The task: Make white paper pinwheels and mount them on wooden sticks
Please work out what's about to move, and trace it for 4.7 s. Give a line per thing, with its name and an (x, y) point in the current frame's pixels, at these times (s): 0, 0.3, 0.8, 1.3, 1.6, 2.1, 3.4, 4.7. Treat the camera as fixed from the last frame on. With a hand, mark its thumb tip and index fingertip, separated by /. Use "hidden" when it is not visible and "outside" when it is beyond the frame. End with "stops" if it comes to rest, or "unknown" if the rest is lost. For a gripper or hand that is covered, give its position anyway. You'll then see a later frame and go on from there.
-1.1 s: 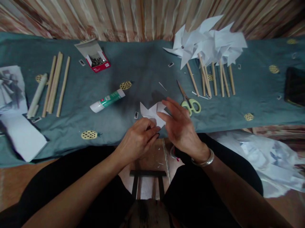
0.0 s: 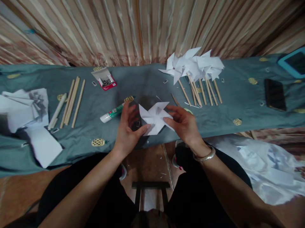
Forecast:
white paper pinwheel: (156, 118) (151, 119) (144, 116) (115, 99) (65, 86) (36, 83) (92, 93) (134, 95)
left hand: (150, 125)/(133, 102) (153, 124)/(144, 110) (147, 119)/(142, 107) (117, 102)/(112, 92) (73, 87)/(62, 78) (49, 84)/(42, 87) (98, 96)/(92, 90) (137, 100)/(131, 97)
right hand: (162, 119)/(165, 109) (158, 119)/(161, 108) (152, 119)/(155, 107) (151, 109)/(150, 105) (130, 99)/(127, 101) (101, 82)/(103, 83) (147, 114)/(146, 118) (157, 121)/(154, 122)

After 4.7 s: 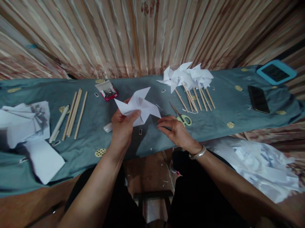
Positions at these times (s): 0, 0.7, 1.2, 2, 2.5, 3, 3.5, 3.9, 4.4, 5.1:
white paper pinwheel: (139, 106) (143, 110) (146, 111) (139, 110) (139, 110) (141, 111) (142, 111) (150, 116) (154, 120) (153, 121)
metal thumbtack: hidden (158, 129) (166, 129) (163, 128) (162, 129) (162, 127) (161, 129) (165, 129) (159, 126) (159, 126)
left hand: (142, 110)/(135, 108) (145, 113)/(140, 108) (148, 115)/(141, 104) (143, 112)/(134, 103) (144, 113)/(135, 103) (145, 114)/(136, 103) (146, 115)/(137, 104) (153, 120)/(144, 108) (160, 125)/(152, 111) (161, 126)/(155, 112)
right hand: (158, 128)/(156, 129) (159, 129)/(157, 134) (168, 129)/(165, 132) (166, 128)/(164, 130) (163, 131)/(161, 130) (163, 128)/(161, 129) (162, 131)/(161, 133) (166, 130)/(163, 131) (161, 127)/(160, 129) (160, 128)/(160, 127)

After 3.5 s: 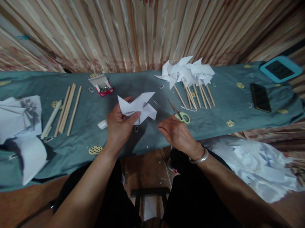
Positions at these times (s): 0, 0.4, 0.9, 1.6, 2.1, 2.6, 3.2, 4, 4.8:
white paper pinwheel: (138, 108) (146, 113) (151, 117) (149, 118) (150, 119) (150, 119) (153, 119) (153, 120) (151, 122)
left hand: (142, 111)/(133, 100) (149, 117)/(140, 104) (156, 123)/(149, 108) (157, 124)/(152, 109) (156, 124)/(153, 108) (157, 125)/(155, 109) (158, 125)/(153, 109) (154, 124)/(153, 120) (151, 125)/(149, 122)
right hand: (159, 129)/(158, 131) (163, 128)/(159, 129) (158, 125)/(156, 127) (157, 125)/(156, 124) (157, 126)/(157, 124) (156, 125)/(158, 124) (156, 124)/(162, 103) (153, 121)/(164, 97) (150, 123)/(158, 103)

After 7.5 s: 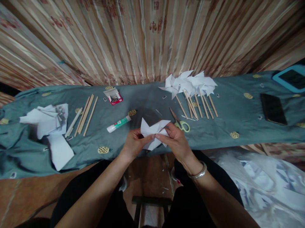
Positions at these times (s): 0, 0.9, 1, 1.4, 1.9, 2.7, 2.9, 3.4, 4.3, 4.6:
white paper pinwheel: (155, 134) (147, 136) (146, 136) (152, 131) (154, 130) (156, 143) (162, 141) (165, 155) (166, 156) (166, 150)
wooden stick: (91, 116) (91, 116) (91, 116) (91, 116) (93, 116) (140, 137) (148, 141) (147, 150) stops
metal thumbtack: (155, 136) (148, 137) (147, 137) (153, 131) (155, 131) (157, 147) hidden hidden hidden hidden
left hand: (158, 136)/(155, 133) (151, 138)/(148, 136) (148, 137)/(147, 135) (99, 115)/(97, 108) (98, 110)/(101, 105) (142, 138)/(145, 137) (148, 143)/(151, 144) (151, 149)/(158, 147) stops
right hand: (155, 135)/(158, 126) (148, 137)/(150, 128) (147, 137)/(149, 127) (153, 132)/(156, 123) (155, 132)/(157, 123) (158, 147)/(160, 128) (169, 144)/(169, 130) (178, 157)/(172, 141) (177, 160)/(177, 138) (176, 150)/(176, 131)

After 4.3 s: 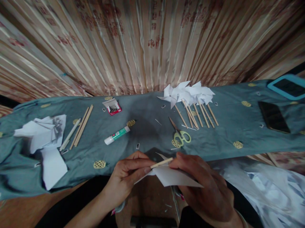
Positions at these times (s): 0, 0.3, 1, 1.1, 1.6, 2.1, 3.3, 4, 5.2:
white paper pinwheel: (168, 174) (167, 167) (161, 148) (161, 147) (154, 147) hidden (152, 152) stops
wooden stick: (149, 168) (148, 167) (140, 172) (139, 171) (129, 209) (144, 223) (143, 210) (147, 200) (136, 196)
metal thumbtack: hidden hidden (162, 149) (162, 147) (155, 147) hidden hidden hidden hidden
left hand: (153, 167)/(159, 164) (151, 167)/(158, 164) (144, 158)/(154, 154) (144, 163)/(154, 154) (150, 166)/(151, 164) (154, 181)/(152, 167) (154, 184)/(154, 177) (154, 187)/(158, 181) (146, 182)/(148, 181)
right hand: (180, 177)/(179, 155) (178, 167)/(177, 147) (162, 149)/(162, 142) (161, 148)/(162, 141) (154, 147)/(156, 141) unknown

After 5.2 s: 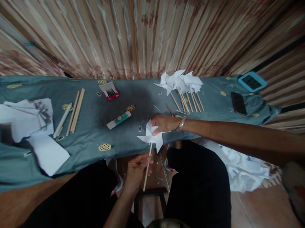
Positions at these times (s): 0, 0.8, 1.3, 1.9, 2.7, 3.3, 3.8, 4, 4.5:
white paper pinwheel: (152, 135) (155, 134) (156, 118) (158, 97) (154, 97) (154, 98) (158, 98) (157, 97) (155, 97)
wooden stick: (148, 164) (153, 163) (152, 151) (154, 125) stops
metal thumbtack: hidden (156, 134) (156, 118) (158, 97) (153, 97) (154, 97) (158, 98) (156, 97) (155, 97)
left hand: (152, 156)/(151, 156) (158, 158)/(156, 157) (160, 146)/(154, 143) (160, 123)/(154, 121) stops
right hand: (153, 136)/(156, 133) (152, 132)/(160, 130) (190, 96)/(178, 101) (174, 105)/(168, 107) (162, 110)/(160, 112) (177, 102)/(176, 105) (172, 106)/(172, 105) (167, 110)/(167, 108) (172, 106)/(172, 110)

